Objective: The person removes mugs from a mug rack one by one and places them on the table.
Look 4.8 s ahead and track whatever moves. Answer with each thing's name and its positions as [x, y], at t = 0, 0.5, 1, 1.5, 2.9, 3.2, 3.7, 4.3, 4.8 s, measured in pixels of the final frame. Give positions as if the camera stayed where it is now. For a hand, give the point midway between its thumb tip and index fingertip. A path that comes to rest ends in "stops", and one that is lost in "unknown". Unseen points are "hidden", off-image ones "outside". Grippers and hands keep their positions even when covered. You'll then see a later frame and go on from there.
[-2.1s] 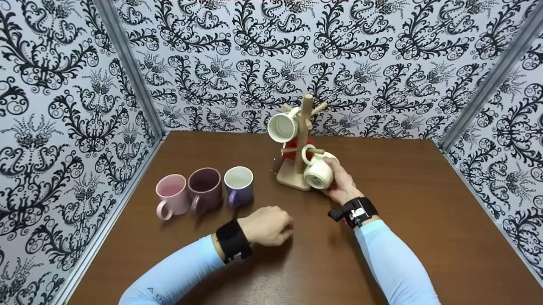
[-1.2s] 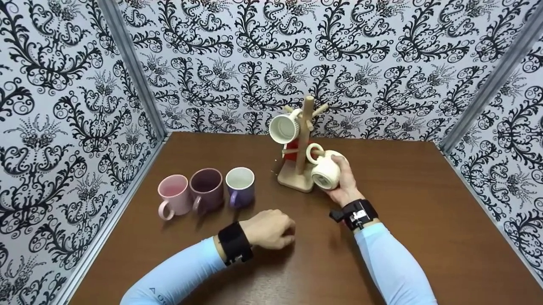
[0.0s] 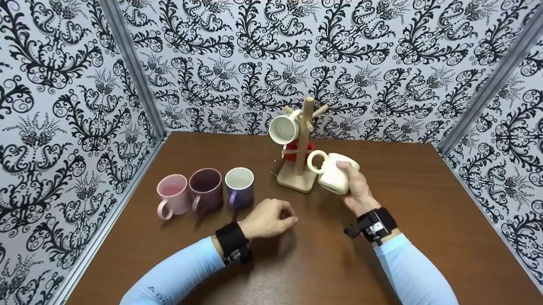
pale yellow mug: [336, 174] [331, 182] [322, 192] [316, 200] [294, 195] [285, 192] [277, 188] stops
left hand: [298, 223] [296, 207] [297, 197] [297, 214] [285, 215] [279, 212] [273, 210] stops
right hand: [339, 164] [333, 174] [322, 187] [315, 198] [312, 200] [316, 201] [324, 205] stops

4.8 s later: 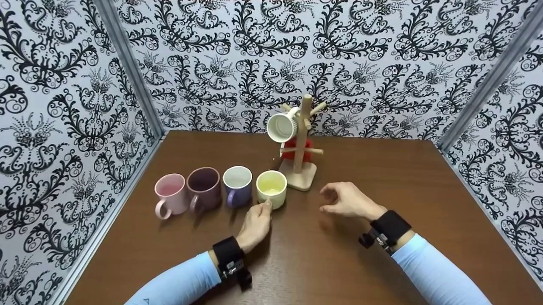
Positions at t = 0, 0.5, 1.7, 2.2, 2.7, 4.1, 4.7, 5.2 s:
white mug: [283, 126] [283, 126] [283, 126] [283, 126] [283, 126] [283, 126] [274, 123] [274, 119]
red mug: [291, 150] [291, 150] [291, 150] [291, 150] [291, 150] [291, 150] [304, 153] [307, 154]
left hand: [271, 212] [277, 214] [285, 182] [311, 128] [315, 123] stops
right hand: [322, 205] [322, 206] [331, 172] [333, 123] [317, 109] [318, 112] stops

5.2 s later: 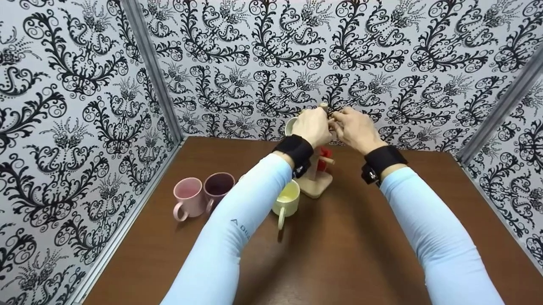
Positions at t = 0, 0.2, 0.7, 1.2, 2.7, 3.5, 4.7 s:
white mug: [290, 127] [289, 125] hidden hidden hidden hidden [347, 128]
wooden mug rack: [316, 158] [316, 156] [316, 152] [319, 149] [322, 150] [319, 174] [322, 157]
red mug: [323, 159] [324, 159] [325, 158] [332, 161] [337, 167] [337, 167] [334, 171]
left hand: [328, 129] [324, 130] [319, 130] [315, 127] [314, 121] [344, 128] [335, 127]
right hand: [332, 124] [334, 125] [337, 126] [339, 128] [336, 133] [340, 116] [358, 124]

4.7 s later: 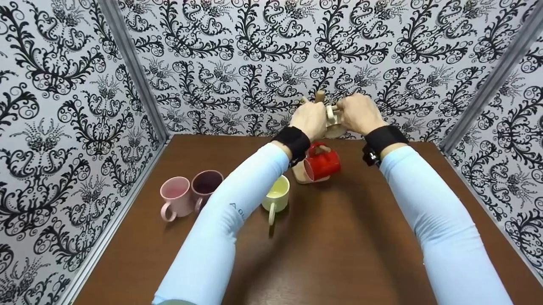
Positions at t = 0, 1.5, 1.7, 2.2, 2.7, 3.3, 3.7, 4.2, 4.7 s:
white mug: [334, 121] [335, 126] [337, 125] [336, 125] [338, 124] [346, 122] [349, 120] [353, 120] [355, 121]
wooden mug rack: [311, 151] [314, 136] stops
left hand: [323, 121] [322, 205] [324, 219] [322, 241] [320, 250] [317, 250] [318, 250] [323, 248] [326, 244]
right hand: [345, 117] [341, 122] [340, 120] [338, 115] [341, 114] [348, 109] [353, 110] [355, 108] [358, 108]

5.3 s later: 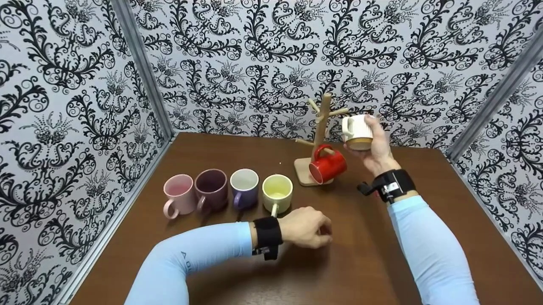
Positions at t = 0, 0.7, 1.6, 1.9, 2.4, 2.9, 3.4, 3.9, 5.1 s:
white mug: [358, 132] [348, 146] [339, 171] [336, 178] [334, 187] [328, 193] [324, 197] [318, 199] [312, 201]
left hand: [331, 240] [330, 218] [323, 183] [320, 182] [325, 198] [316, 199] [315, 206] [315, 216] [318, 221]
right hand: [364, 119] [352, 137] [339, 164] [336, 171] [332, 182] [326, 189] [324, 196] [322, 201] [317, 203]

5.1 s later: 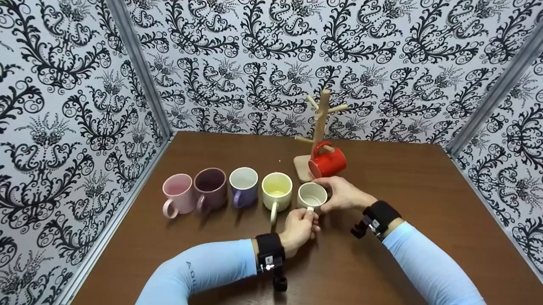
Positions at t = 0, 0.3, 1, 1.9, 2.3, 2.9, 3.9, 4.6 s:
left hand: [318, 219] [317, 219] [316, 220] [313, 219] [312, 221] [325, 275] [320, 274] [328, 278]
right hand: [317, 200] [316, 200] [316, 200] [316, 201] [317, 199] [330, 175] [340, 162] [334, 160]

